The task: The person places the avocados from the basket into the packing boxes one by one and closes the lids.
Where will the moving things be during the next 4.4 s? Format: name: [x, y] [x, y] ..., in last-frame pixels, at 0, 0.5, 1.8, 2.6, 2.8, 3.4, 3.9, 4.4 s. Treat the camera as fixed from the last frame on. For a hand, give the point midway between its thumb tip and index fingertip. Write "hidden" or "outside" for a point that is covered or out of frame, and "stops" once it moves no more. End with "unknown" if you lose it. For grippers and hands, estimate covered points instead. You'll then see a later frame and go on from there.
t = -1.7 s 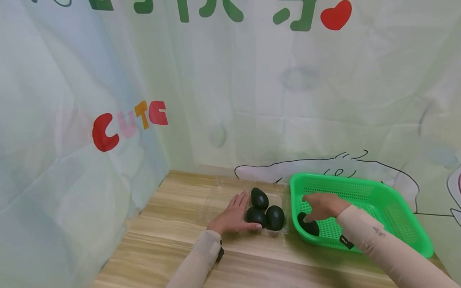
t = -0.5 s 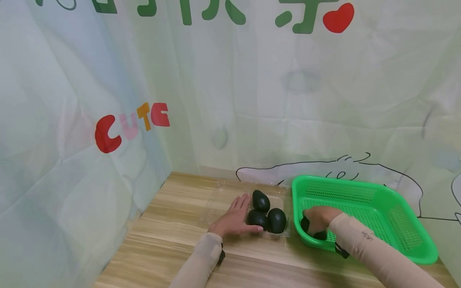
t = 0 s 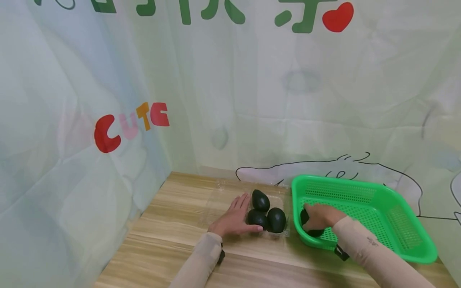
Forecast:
dark green avocado: [311, 223] [308, 213] [310, 210] [300, 207] [294, 204] [282, 196] [276, 196] [276, 196]
right hand: [295, 215] [294, 206] [298, 206] [288, 201] [283, 198] [272, 191] [266, 192] [265, 192]

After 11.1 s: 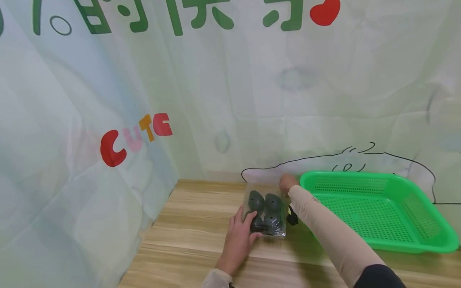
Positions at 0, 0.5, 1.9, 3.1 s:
left hand: [251, 221] [251, 222] [253, 211] [253, 210]
right hand: [273, 188] [273, 185] [277, 228] [276, 232]

